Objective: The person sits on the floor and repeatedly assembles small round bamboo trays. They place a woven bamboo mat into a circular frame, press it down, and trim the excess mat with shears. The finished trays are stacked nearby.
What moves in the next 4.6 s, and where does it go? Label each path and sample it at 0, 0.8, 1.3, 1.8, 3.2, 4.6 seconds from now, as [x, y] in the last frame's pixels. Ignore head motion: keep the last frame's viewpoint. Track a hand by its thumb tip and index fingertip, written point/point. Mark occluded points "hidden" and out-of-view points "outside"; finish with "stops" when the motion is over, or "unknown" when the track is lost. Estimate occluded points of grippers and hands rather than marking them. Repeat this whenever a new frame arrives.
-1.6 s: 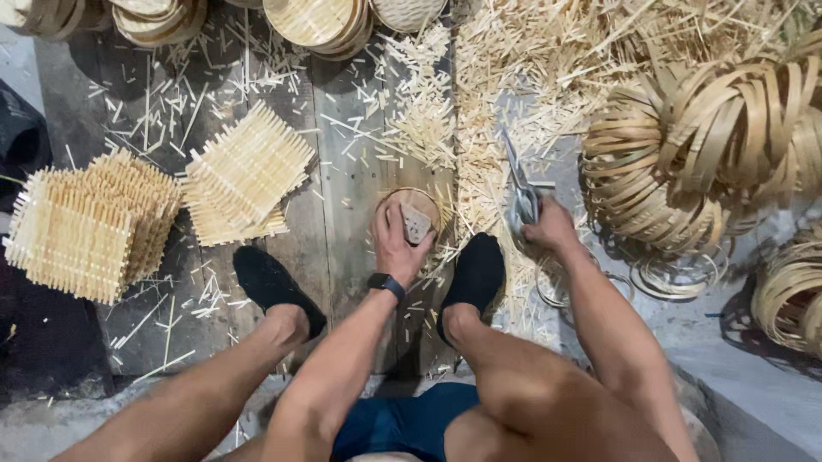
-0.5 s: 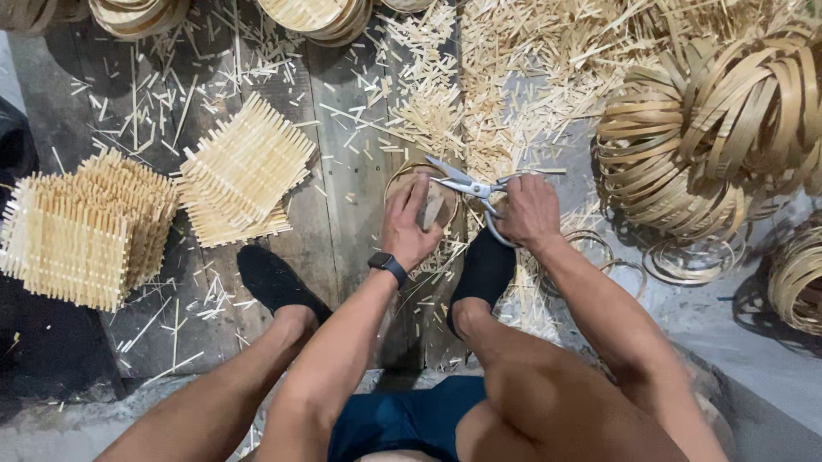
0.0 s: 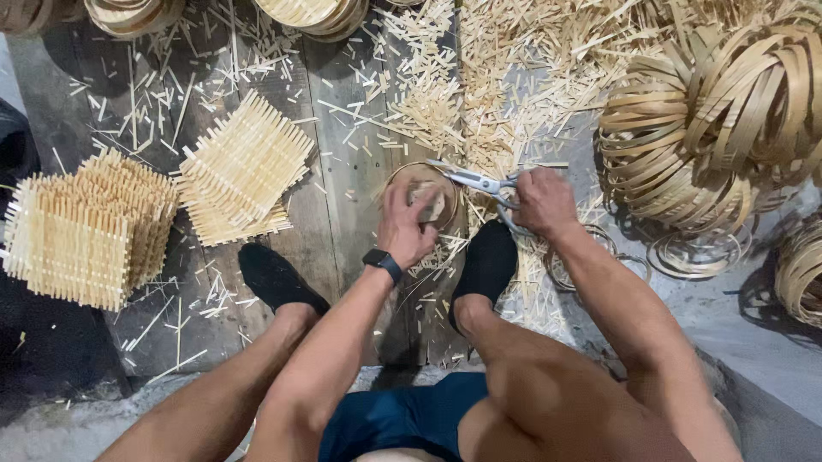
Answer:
large metal shears: [492, 186] [486, 183] [491, 188] [494, 187] [531, 157] [531, 157]
round wooden mold with block base: [421, 203] [426, 202] [422, 199] [420, 199] [435, 220] [439, 209]
round woven bamboo tray: [420, 198] [425, 198] [419, 196] [419, 196] [437, 210] [428, 203]
left hand: [427, 226]/[439, 185] [433, 231]/[447, 194] [425, 215]/[410, 176] [441, 220]/[426, 181] [425, 183]/[423, 175] [423, 196]/[420, 188]
right hand: [513, 197]/[524, 183] [509, 196]/[525, 180] [513, 198]/[525, 183] [513, 201]/[526, 183] [455, 201]/[458, 198] [433, 220]/[438, 206]

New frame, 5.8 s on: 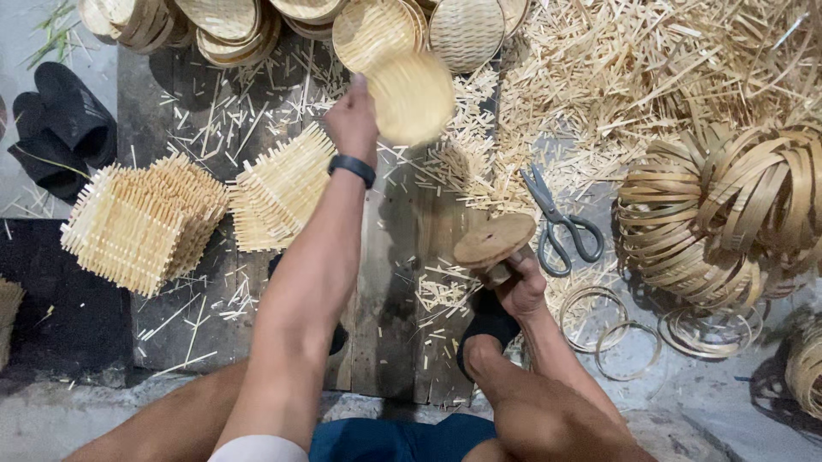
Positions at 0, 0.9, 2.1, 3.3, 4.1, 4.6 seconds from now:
round wooden mold with block base: [495, 246] [448, 265] [439, 238] hidden hidden hidden
round woven bamboo tray: [408, 99] [399, 31] stops
woven bamboo mat: [293, 180] [293, 180] [295, 192] [438, 238] [441, 238] [445, 239]
left hand: [369, 76]/[383, 103] [352, 208]/[331, 176] [301, 220]/[274, 208] [395, 233]/[392, 223] [429, 278]/[430, 277] [434, 280]/[434, 283]
right hand: [520, 255]/[494, 234] [467, 258]/[468, 251] [484, 246]/[477, 249] [471, 244]/[478, 238] [472, 246]/[483, 240] [585, 274]/[597, 269]

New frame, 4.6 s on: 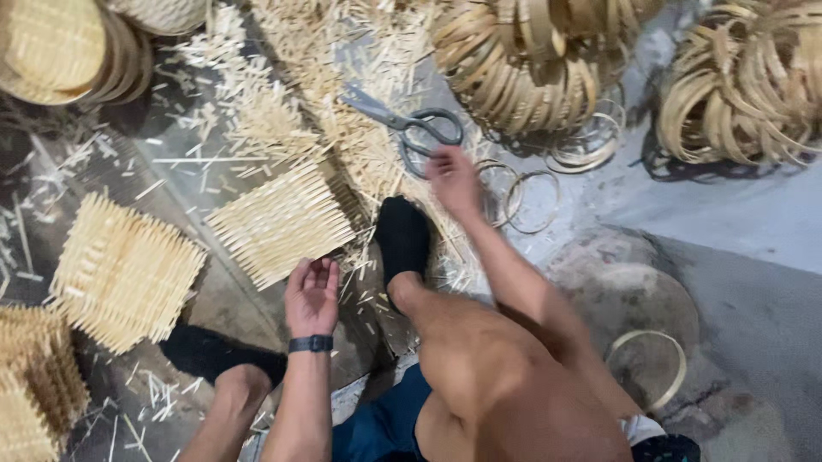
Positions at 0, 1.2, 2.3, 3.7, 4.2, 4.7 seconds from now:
thin bamboo ring: [532, 201] [355, 295] [294, 229] [301, 207] [304, 215] [308, 211]
left hand: [304, 264]/[307, 266] [174, 264]/[239, 319] [171, 225]/[181, 250] [244, 241]/[237, 236] [236, 199]/[242, 200] [239, 194]/[243, 192]
right hand: [428, 164]/[434, 152] [260, 321]/[248, 310] [261, 203]/[273, 220] [305, 201]/[308, 193] [306, 205]/[307, 200] [306, 251]/[309, 266]

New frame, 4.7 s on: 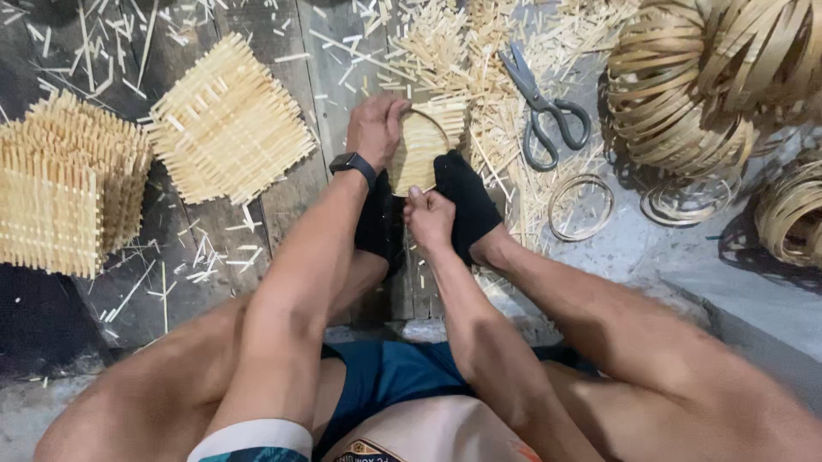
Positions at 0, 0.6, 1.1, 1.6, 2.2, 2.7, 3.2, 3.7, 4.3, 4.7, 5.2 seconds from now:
large metal shears: [539, 104] [539, 104] [539, 104] [539, 104] [539, 104] [530, 110] [532, 114] [532, 114] [523, 118] [530, 153] [508, 141]
round wooden mold with block base: hidden hidden hidden hidden [428, 161] [439, 123] [455, 143] [455, 143] [453, 142] [446, 131] [446, 131]
woven bamboo mat: [421, 146] [421, 146] [417, 141] [408, 137] [435, 152] [445, 100] [444, 132] [446, 145] [455, 131] [448, 119] [448, 123]
thin bamboo ring: [415, 153] [417, 159] [412, 148] [406, 146] [421, 153] [427, 125] [430, 148] [431, 158] [436, 150] [430, 139] [433, 139]
left hand: [401, 102]/[402, 102] [404, 109]/[402, 110] [396, 107]/[382, 90] [374, 127]/[361, 131] [404, 201]/[410, 187] [443, 165]/[429, 113] [418, 129]/[377, 102] [417, 145]/[414, 135] [456, 181]/[427, 131] [446, 168]/[419, 126] [440, 165]/[419, 121]
right hand: [412, 187]/[408, 202] [445, 136]/[449, 136] [407, 90]/[414, 98] [400, 85]/[405, 84] [561, 161]/[568, 153] [539, 153]/[554, 132] [485, 144]/[490, 134] [453, 155]/[460, 146] [516, 164]/[544, 139] [521, 176]/[542, 161] [524, 154]/[538, 145]

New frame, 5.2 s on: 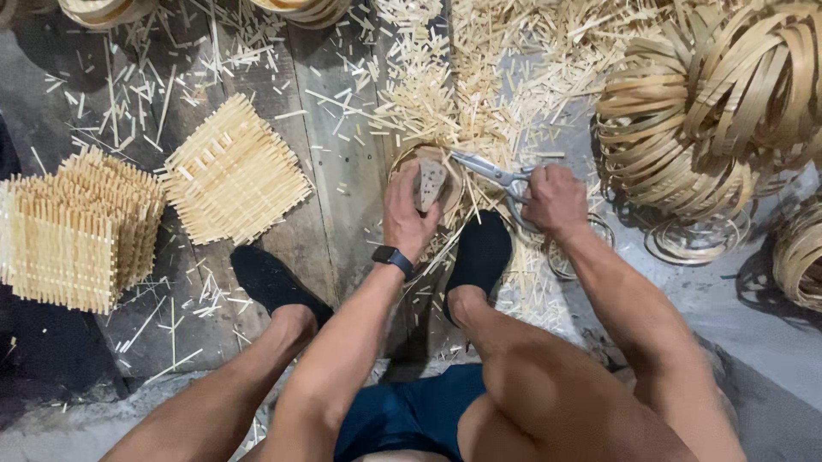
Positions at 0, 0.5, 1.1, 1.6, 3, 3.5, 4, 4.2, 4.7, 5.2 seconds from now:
large metal shears: [505, 180] [505, 174] [485, 169] [488, 171] [488, 175] [487, 174] [540, 145] stops
round wooden mold with block base: [428, 184] [435, 186] [432, 184] [435, 188] [429, 188] [428, 190] [429, 200] [437, 206] [433, 199] [423, 199]
woven bamboo mat: [426, 180] [431, 182] [429, 182] [430, 185] [424, 187] [423, 188] [427, 194] [433, 199] [430, 203] [422, 198]
thin bamboo ring: [426, 180] [431, 182] [429, 182] [430, 185] [424, 187] [423, 188] [427, 194] [433, 199] [430, 203] [422, 198]
left hand: [434, 204]/[411, 164] [419, 210]/[431, 168] [450, 205]/[448, 170] [434, 220]/[453, 190] [426, 214]/[428, 174] [427, 218]/[439, 187] [406, 174]/[403, 169] [419, 174]/[419, 167] [396, 174]/[403, 174] [399, 211]/[402, 209]
right hand: [522, 191]/[537, 182] [522, 189]/[540, 176] [508, 188]/[523, 170] [512, 185]/[524, 166] [514, 185]/[522, 170] [512, 188]/[520, 171] [524, 178]/[545, 159] [459, 195]/[461, 191] [460, 192]/[456, 197] [453, 203]/[456, 206]

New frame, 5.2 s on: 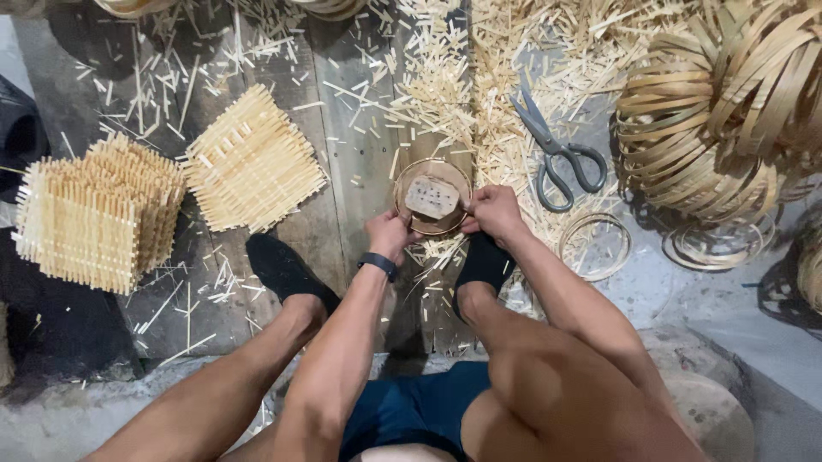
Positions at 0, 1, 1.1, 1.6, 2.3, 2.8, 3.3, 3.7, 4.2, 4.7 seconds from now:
round wooden mold with block base: [432, 198] [464, 197] [470, 185] [442, 187] [379, 197] [379, 197] hidden hidden hidden hidden
woven bamboo mat: [432, 196] [410, 186] [393, 153] outside stops
thin bamboo ring: [432, 196] [410, 186] [393, 153] outside stops
woven bamboo mat: [254, 159] [254, 159] [254, 159] [254, 159] [242, 149] [369, 171] [416, 184] [414, 183] [410, 175] [419, 175]
left hand: [408, 209]/[412, 207] [378, 154]/[380, 182] [348, 118]/[369, 143] [414, 169]/[424, 187] [281, 198]/[261, 168] [363, 212]/[370, 194] [382, 193]/[376, 188] [380, 211]/[368, 210] [410, 222]/[412, 222] [441, 234]/[442, 239]
right hand: [463, 202]/[466, 206] [485, 200]/[470, 186] [503, 193]/[481, 179] [478, 198]/[459, 183] [458, 191]/[451, 192] [462, 184]/[448, 185] [452, 186]/[458, 184] [452, 186]/[458, 182] [454, 183]/[462, 175] [633, 250]/[664, 254]

